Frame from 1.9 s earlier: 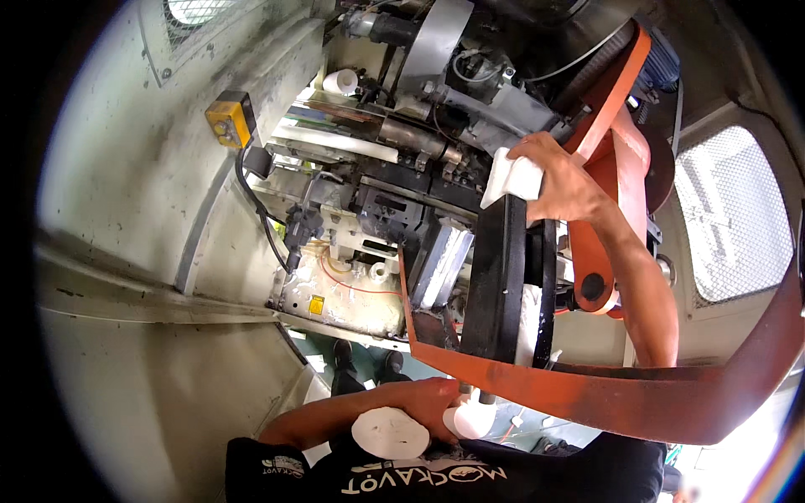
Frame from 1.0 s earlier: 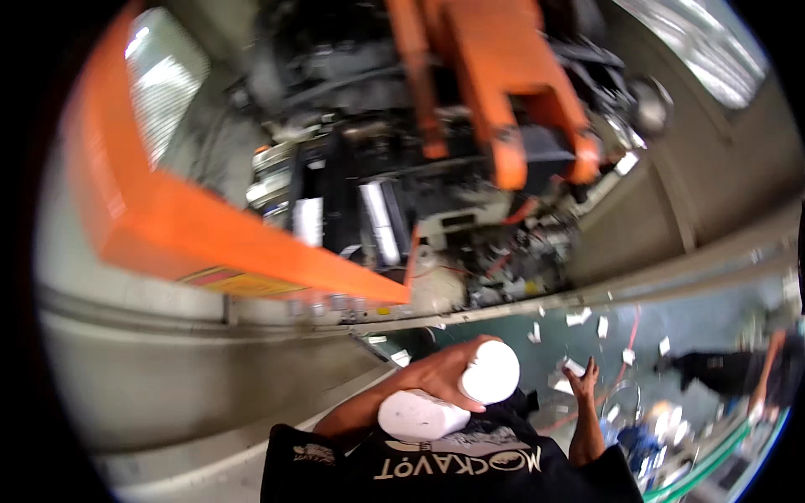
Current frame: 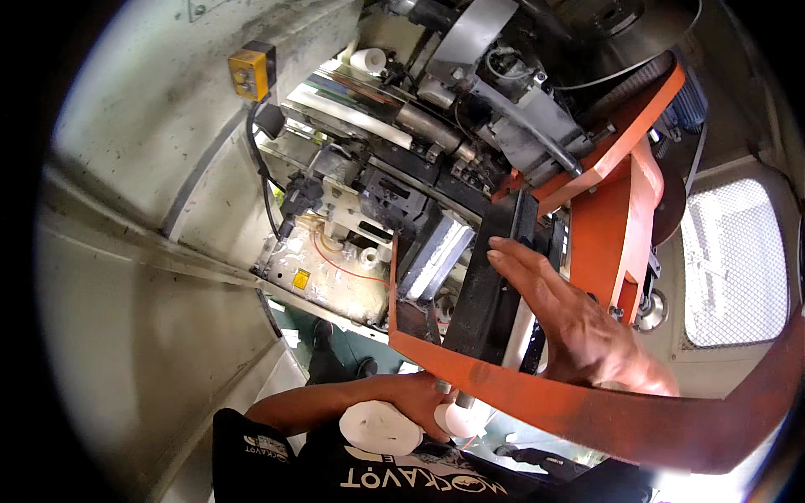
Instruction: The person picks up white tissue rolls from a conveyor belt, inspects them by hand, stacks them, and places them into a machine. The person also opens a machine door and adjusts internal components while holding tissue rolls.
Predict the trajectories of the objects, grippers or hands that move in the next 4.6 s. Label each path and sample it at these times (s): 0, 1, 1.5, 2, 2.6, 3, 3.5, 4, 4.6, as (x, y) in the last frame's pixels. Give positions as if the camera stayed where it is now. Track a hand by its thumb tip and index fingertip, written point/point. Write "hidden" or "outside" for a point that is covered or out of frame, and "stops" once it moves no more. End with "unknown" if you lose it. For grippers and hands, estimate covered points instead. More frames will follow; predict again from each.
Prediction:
white tissue roll: (462, 419) (462, 440) (456, 431) (461, 428) (466, 438) (465, 437) (458, 425) (442, 419) (436, 406)
flattened white tissue roll: (380, 428) (373, 438) (368, 435) (372, 427) (377, 430) (377, 436) (400, 458) (401, 473) (397, 456)
crumpled white tissue roll: (519, 334) (553, 246) (595, 187) (576, 347) (595, 204) (598, 222) (442, 427) hidden hidden
left hand: (441, 446)/(466, 415) (435, 461)/(483, 421) (434, 457)/(480, 415) (432, 449)/(470, 416) (433, 456)/(466, 426) (439, 457)/(483, 412) (445, 455)/(472, 404) (439, 451)/(451, 392) (439, 442)/(440, 382)
right hand: (518, 382)/(512, 258) (548, 275)/(551, 188) (598, 215)/(620, 157) (590, 388)/(577, 279) (587, 221)/(619, 186) (593, 257)/(633, 219) (449, 427)/(468, 408) (447, 254)/(460, 218) (444, 251)/(453, 215)

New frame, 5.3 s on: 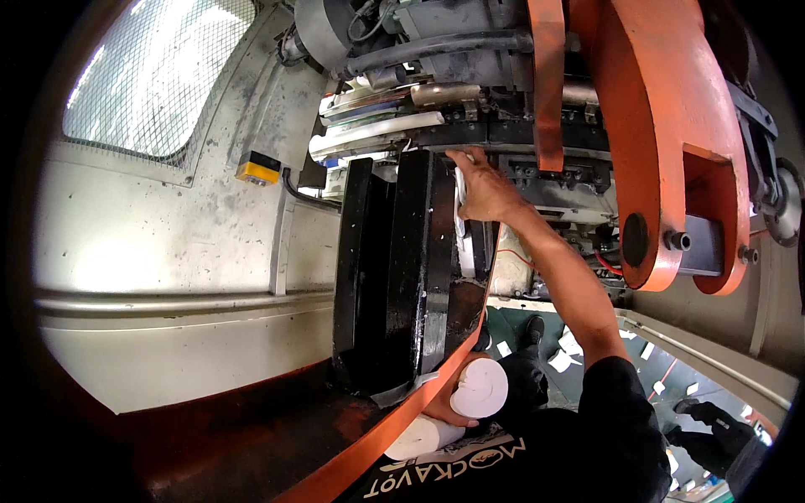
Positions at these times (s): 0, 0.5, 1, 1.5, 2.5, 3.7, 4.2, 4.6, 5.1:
white tissue roll: (479, 389) (479, 392) (472, 404) (496, 414) (489, 401) (496, 406) (491, 399) stops
flattened white tissue roll: (421, 438) (417, 438) (406, 446) (423, 442) (423, 442) (427, 447) (425, 441) (418, 440) (417, 438)
thin white tissue offcut: (460, 191) (471, 177) (434, 141) (574, 397) hidden hidden hidden hidden hidden
thin white tissue offcut: hidden hidden (458, 218) (458, 218) (472, 195) hidden hidden hidden hidden
thin white tissue offcut: (465, 257) (465, 257) (465, 257) (465, 257) (465, 257) (465, 257) (467, 248) (468, 241) (470, 229)
left hand: (473, 420)/(489, 357) (473, 430)/(491, 368) (467, 439)/(490, 376) (480, 443)/(514, 386) (479, 436)/(501, 373) (484, 442)/(510, 375) (482, 436)/(505, 369) (472, 429)/(496, 365) (479, 432)/(502, 367)
right hand: (464, 202)/(455, 155) (458, 184)/(460, 159) (414, 138)/(430, 96) (550, 342)/(577, 313) (481, 227)/(500, 158) (457, 199)/(446, 158) (463, 251)/(432, 222) (463, 200)/(439, 160) (459, 252)/(486, 207)

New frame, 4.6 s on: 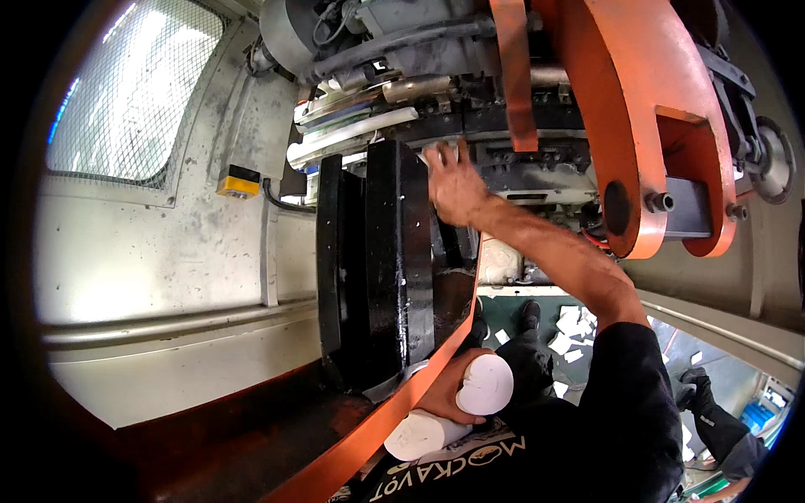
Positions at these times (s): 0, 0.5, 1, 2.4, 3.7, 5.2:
white tissue roll: (485, 385) (487, 381) (494, 386) (506, 410) (511, 376) (695, 34)
flattened white tissue roll: (424, 435) (423, 432) (432, 438) (435, 444) (468, 457) (430, 397)
white tissue chunk: hidden hidden (439, 267) (548, 296) hidden hidden
left hand: (477, 418)/(493, 351) (484, 420)/(499, 352) (490, 425)/(505, 356) (493, 440)/(520, 379) (510, 423)/(475, 332) (421, 391)/(434, 374)
right hand: (442, 192)/(413, 154) (443, 242)/(464, 195) (452, 272)/(440, 242) (545, 314)/(568, 287) (506, 414)/(517, 330) unknown

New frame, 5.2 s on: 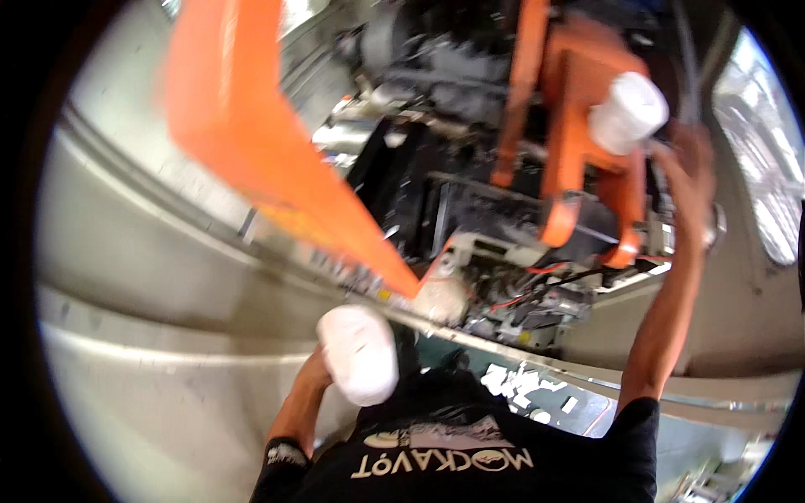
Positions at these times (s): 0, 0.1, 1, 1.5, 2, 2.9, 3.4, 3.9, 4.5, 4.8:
flattened white tissue roll: (358, 353) (409, 357) (427, 291) (271, 291) (415, 98) (416, 113) (422, 114) (418, 117) stops
left hand: (353, 343)/(369, 336) (391, 352)/(402, 322) (467, 321)/(431, 272) (268, 279)/(270, 265) (403, 71)/(416, 87) (420, 94)/(433, 123) (422, 97)/(432, 127) (402, 121)/(406, 139) (397, 117)/(408, 133) (389, 119)/(407, 139)
right hand: (659, 152)/(682, 126) (632, 255)/(656, 196) (450, 325)/(474, 285) (455, 328)/(473, 276) (475, 167)/(484, 154) (408, 113)/(427, 100) (413, 122)/(430, 102) (410, 119)/(428, 102) (441, 136)/(437, 102) (422, 145)/(436, 111)

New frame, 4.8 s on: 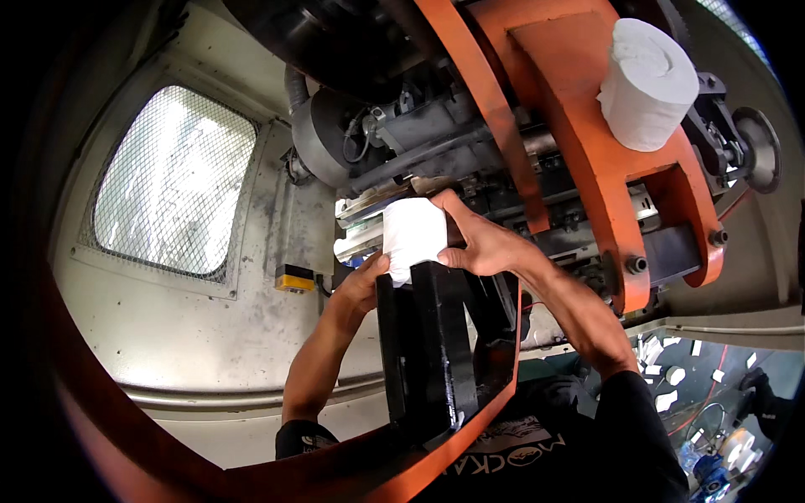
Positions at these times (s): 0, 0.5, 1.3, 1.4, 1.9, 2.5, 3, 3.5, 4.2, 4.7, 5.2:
white tissue roll: (648, 86) (648, 86) (648, 86) (648, 86) (648, 86) (648, 86) (648, 86) (648, 86) (418, 223) (376, 221) (342, 198)
flattened white tissue roll: (414, 236) (413, 241) (408, 246) (407, 265) (406, 284) (417, 338) (411, 366) (420, 424) (413, 402) stops
left hand: (384, 256)/(416, 246) (376, 249)/(408, 244) (376, 229)/(401, 210) (374, 244)/(403, 223) (355, 248)/(394, 250) (366, 247)/(388, 229) (358, 266)/(384, 255) (363, 271)/(397, 273) (354, 251)/(412, 153) (367, 217)/(364, 176) (341, 179)/(372, 167)
right hand: (435, 265)/(425, 210) (404, 229)/(403, 213) (420, 208)/(407, 216) (428, 214)/(414, 223) (427, 224)/(423, 240) (377, 291)/(377, 250) (397, 327)/(389, 307) (421, 373)/(409, 355) (420, 237)/(377, 113) (402, 252)/(414, 168) (375, 243)/(379, 168)

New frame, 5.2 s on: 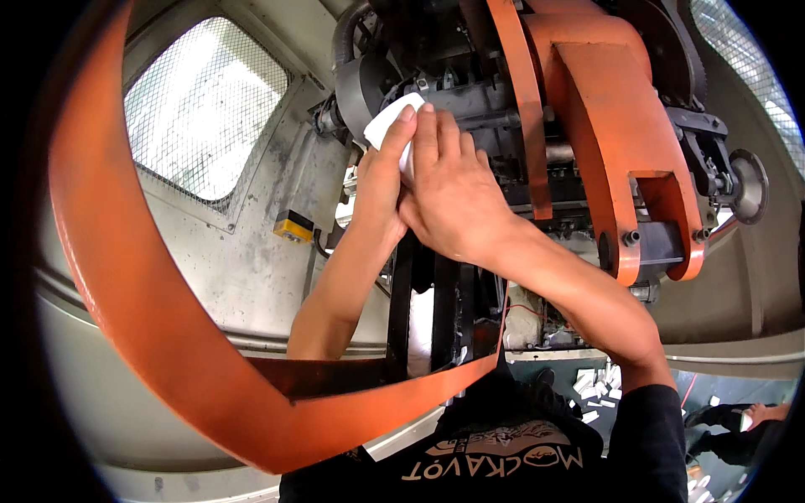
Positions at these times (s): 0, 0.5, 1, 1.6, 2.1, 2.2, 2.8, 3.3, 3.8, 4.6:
white tissue roll: (396, 132) (431, 180) (438, 189) (436, 196) (433, 192) (433, 190) (423, 187) (432, 192) (425, 196) (417, 234)
left hand: (402, 115)/(421, 119) (418, 151)/(444, 169) (430, 157)/(456, 185) (425, 169)/(452, 196) (420, 170)/(451, 196) (423, 169)/(455, 197) (421, 172)/(452, 197) (429, 171)/(460, 195) (385, 168)/(423, 167) (380, 202)/(413, 206)
right hand: (413, 179)/(435, 116) (419, 180)/(425, 176) (426, 175)/(430, 188) (442, 194)/(441, 186) (429, 206)/(436, 180) (424, 209)/(432, 185) (424, 218)/(437, 191) (440, 206)/(448, 185) (438, 152)/(437, 169) (448, 186)/(442, 203)

